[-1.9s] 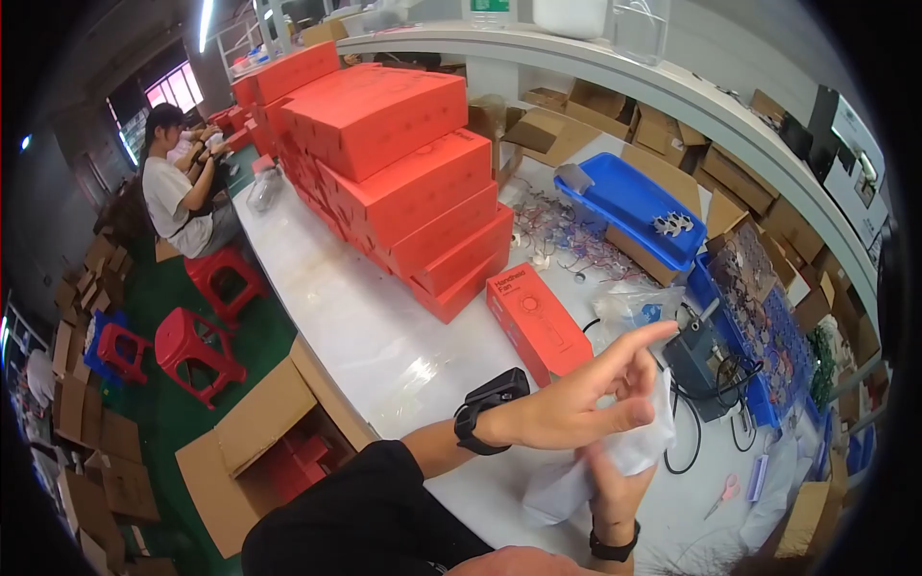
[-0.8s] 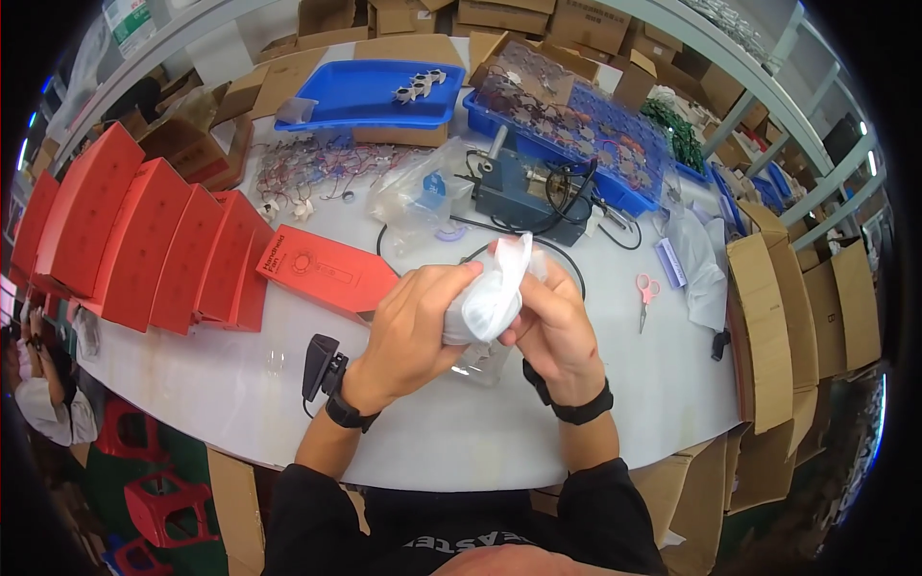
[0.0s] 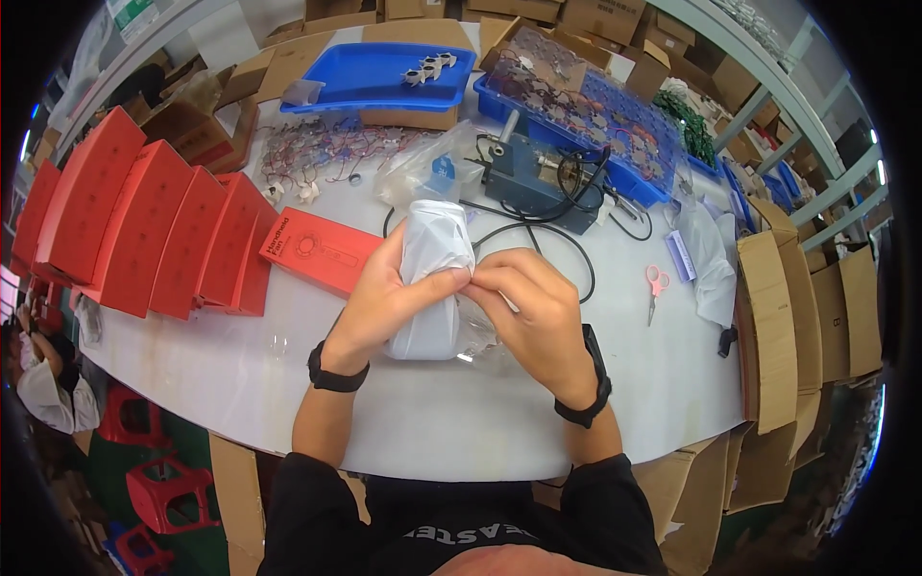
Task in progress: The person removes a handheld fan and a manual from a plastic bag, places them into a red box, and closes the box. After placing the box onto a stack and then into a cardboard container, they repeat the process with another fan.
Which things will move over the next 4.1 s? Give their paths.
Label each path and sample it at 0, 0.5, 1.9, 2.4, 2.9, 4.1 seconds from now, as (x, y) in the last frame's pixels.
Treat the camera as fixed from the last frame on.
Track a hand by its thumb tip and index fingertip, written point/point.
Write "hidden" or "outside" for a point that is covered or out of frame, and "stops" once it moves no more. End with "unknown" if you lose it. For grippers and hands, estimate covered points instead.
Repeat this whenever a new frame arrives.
red handheld fan box: (326, 252) (326, 252) (321, 253) (321, 255) (318, 254) (341, 263)
handheld fan in white bag: (431, 281) (427, 353) (456, 315) (446, 315) (428, 310) (426, 303)
clear plastic tray: (473, 340) (473, 340) (473, 340) (417, 322) (411, 319) (420, 309)
left hand: (461, 273)/(454, 228) (466, 363)/(483, 293) (387, 282)/(403, 249) (389, 285)/(403, 250) (384, 288)/(398, 251) (396, 301)/(422, 268)
right hand: (478, 284)/(475, 267) (490, 343)/(457, 313) (487, 357)/(508, 317) (473, 359)/(495, 309) (484, 351)/(474, 336) (433, 342)/(441, 263)

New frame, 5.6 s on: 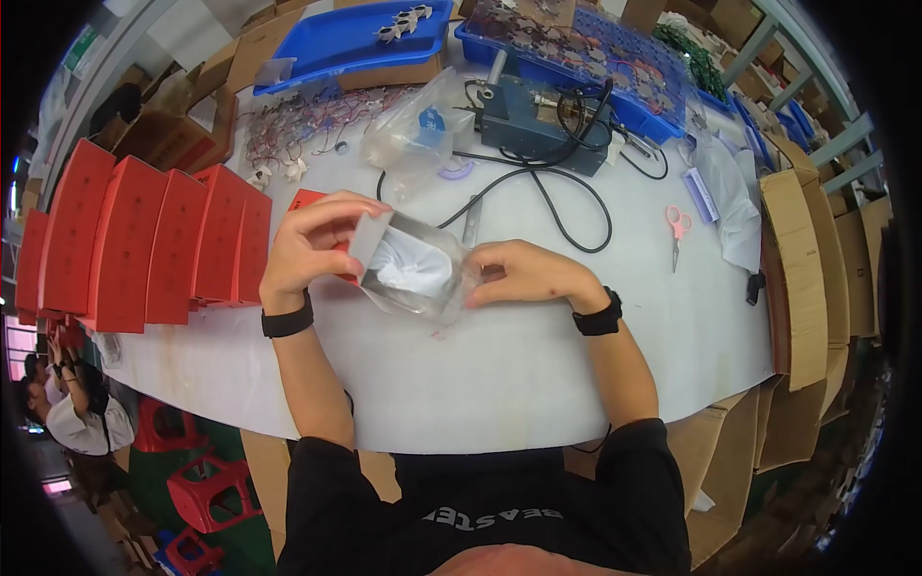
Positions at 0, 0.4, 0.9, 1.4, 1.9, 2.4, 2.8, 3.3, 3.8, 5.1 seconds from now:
red handheld fan box: (357, 248) (361, 253) (415, 253) (367, 255) (374, 257) (371, 253) (403, 265) (418, 279) (430, 293) (417, 292)
handheld fan in white bag: (406, 265) (369, 242) (398, 234) (353, 235) (360, 238) (353, 231) (386, 248) (403, 266) (419, 281) (405, 281)
clear plastic tray: (412, 269) (386, 247) (420, 237) (376, 245) (379, 248) (373, 242) (404, 257) (423, 272) (438, 288) (417, 290)
clear bag with manual and cable: (452, 295) (450, 281) (493, 249) (470, 302) (555, 223) (462, 251) (483, 257) (501, 252) hidden hidden
left hand: (364, 271)/(372, 215) (310, 274)/(336, 166) (351, 402)/(368, 154) (354, 328)/(331, 149) (336, 330)/(333, 148) (324, 323)/(331, 144) (368, 357)/(368, 157) (392, 385)/(393, 175) (390, 401)/(416, 201) (348, 254)/(384, 178)
right hand: (475, 304)/(470, 279) (468, 270)/(432, 231) (518, 230)/(475, 180) (485, 315)/(464, 265) (512, 271)/(541, 226) (459, 286)/(483, 270) (486, 280)/(508, 270) (488, 262)/(503, 245) (478, 237)/(501, 215) (444, 267)/(429, 193)

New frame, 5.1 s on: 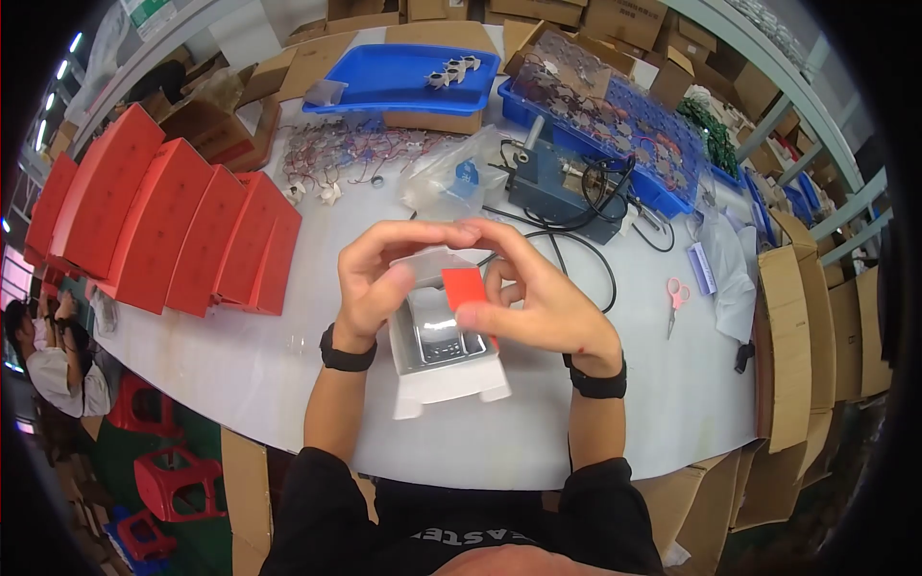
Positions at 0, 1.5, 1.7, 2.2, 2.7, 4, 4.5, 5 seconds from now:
red handheld fan box: (444, 328) (458, 307) (456, 307) (456, 300) (454, 306) stops
clear plastic tray: (442, 327) (455, 291) (452, 290) hidden hidden hidden hidden hidden
left hand: (392, 284)/(431, 221) (429, 321)/(429, 284) (424, 324)/(443, 271) (435, 323)/(451, 254) (434, 327)/(436, 259) (437, 301)/(448, 264) (437, 281)/(448, 258) (424, 312)/(442, 285)
right hand: (471, 310)/(465, 242) (489, 309)/(498, 257) (489, 295)/(501, 242) (480, 292)/(473, 245) (480, 307)/(471, 263) (465, 302)/(465, 265) (473, 280)/(468, 252) (480, 339)/(467, 280)

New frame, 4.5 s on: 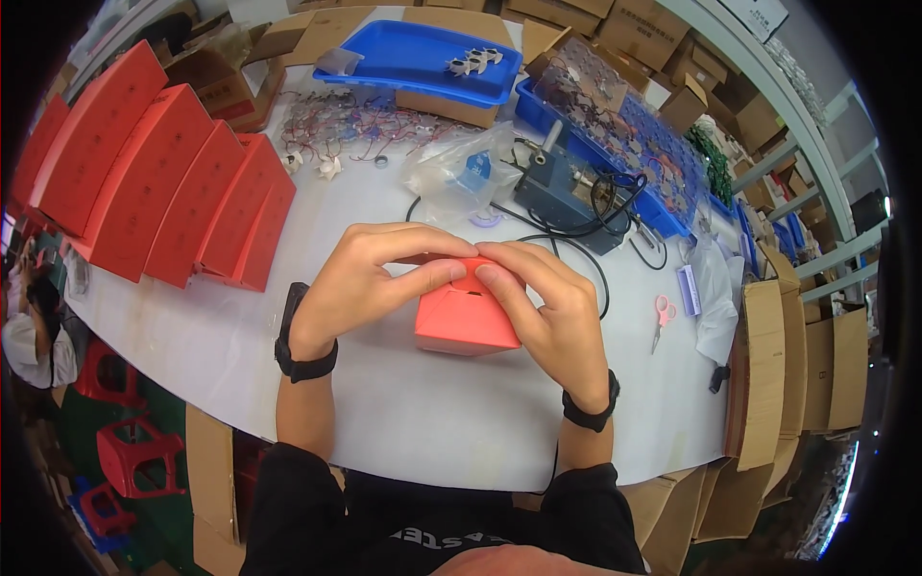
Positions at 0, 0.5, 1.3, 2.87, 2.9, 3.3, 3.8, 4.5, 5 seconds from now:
red handheld fan box: (467, 307) (465, 310) (462, 310) (395, 327) (389, 329) (303, 416) hidden hidden hidden
left hand: (450, 275)/(465, 252) (433, 306)/(455, 279) (449, 369)/(475, 312) (387, 393)/(319, 341) (378, 395)/(304, 349) (259, 512)/(197, 442) unknown
right hand: (490, 278)/(487, 249) (489, 339)/(483, 278) (513, 358)/(513, 290) (446, 348)/(447, 247) (428, 349)/(440, 238) (391, 457)/(363, 318) (356, 409)/(339, 384) (363, 402)/(341, 386) (323, 422)/(301, 377)

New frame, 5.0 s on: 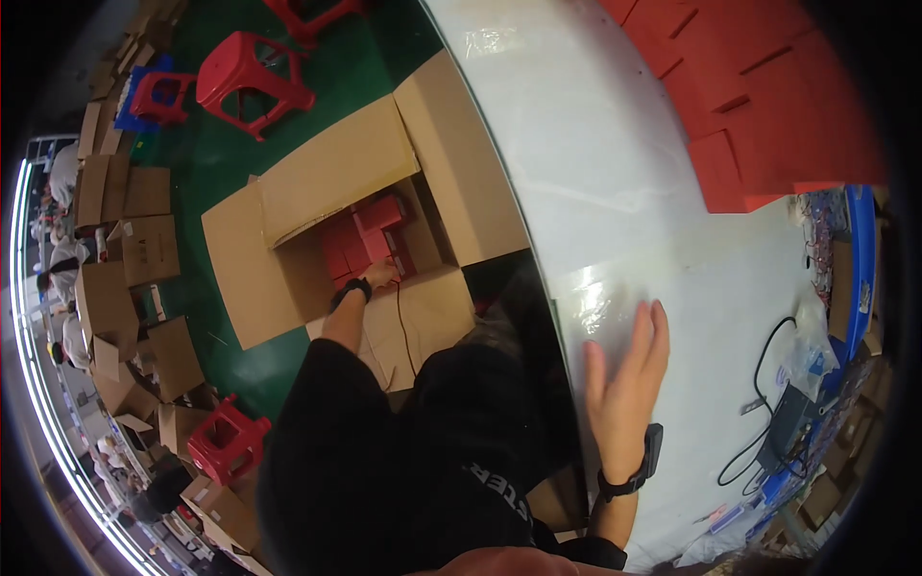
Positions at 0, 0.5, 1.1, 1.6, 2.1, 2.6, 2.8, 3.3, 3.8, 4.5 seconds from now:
red handheld fan box: hidden hidden (402, 237) (397, 224) (379, 277) (743, 474) (735, 488) (774, 434) (764, 413) (767, 395)
left hand: (400, 264)/(399, 271) (413, 238)/(417, 227) (420, 243)/(397, 218) (388, 246)/(362, 222) (272, 273)/(313, 242) (761, 404)/(808, 328) (699, 506)/(787, 465) (726, 450)/(802, 448) (717, 443)/(785, 450) (738, 430)/(786, 442)
right hand: (598, 346)/(646, 306) (559, 326)/(618, 283) (570, 336)/(625, 286) (552, 305)/(607, 264) (537, 391)/(610, 316) (708, 494)/(774, 474) (708, 493)/(768, 471) (736, 468)/(779, 455) (726, 455)/(762, 442) (731, 438)/(771, 422)

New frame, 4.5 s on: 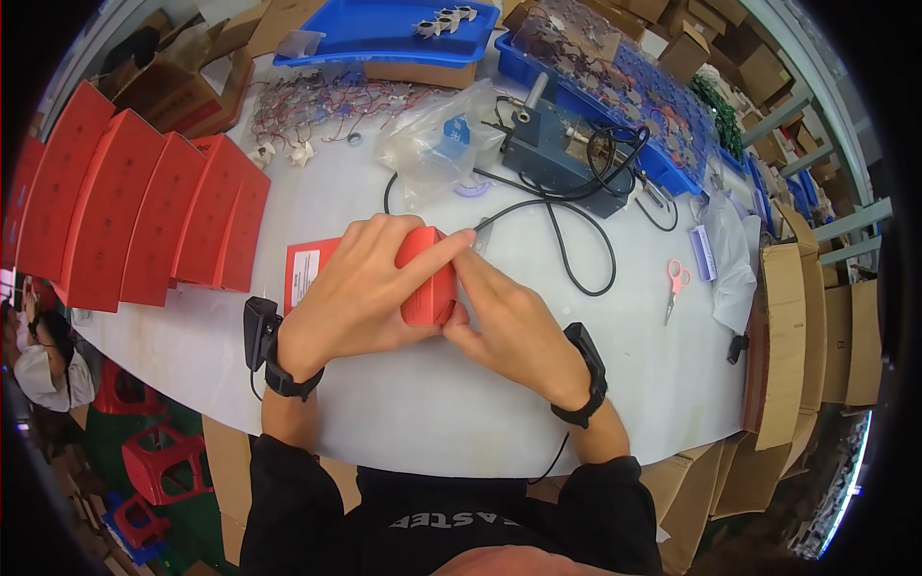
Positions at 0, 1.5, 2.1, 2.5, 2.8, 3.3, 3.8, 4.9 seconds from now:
red handheld fan box: (377, 281) (437, 337) (418, 341) (402, 336) (404, 330) (370, 297) (363, 307) (418, 329)
left hand: (435, 313)/(470, 235) (446, 345)/(422, 322) (411, 335)/(391, 331) (412, 327)/(387, 325) (424, 327)/(387, 324) (410, 315)/(384, 317) (402, 349)/(380, 350) (509, 488)/(497, 465)
right hand: (458, 315)/(458, 250) (479, 301)/(475, 262) (433, 336)/(466, 323) (443, 387)/(431, 352) (450, 361)/(436, 343) (454, 348)/(436, 332) (449, 351)/(438, 337) (474, 391)/(490, 350)

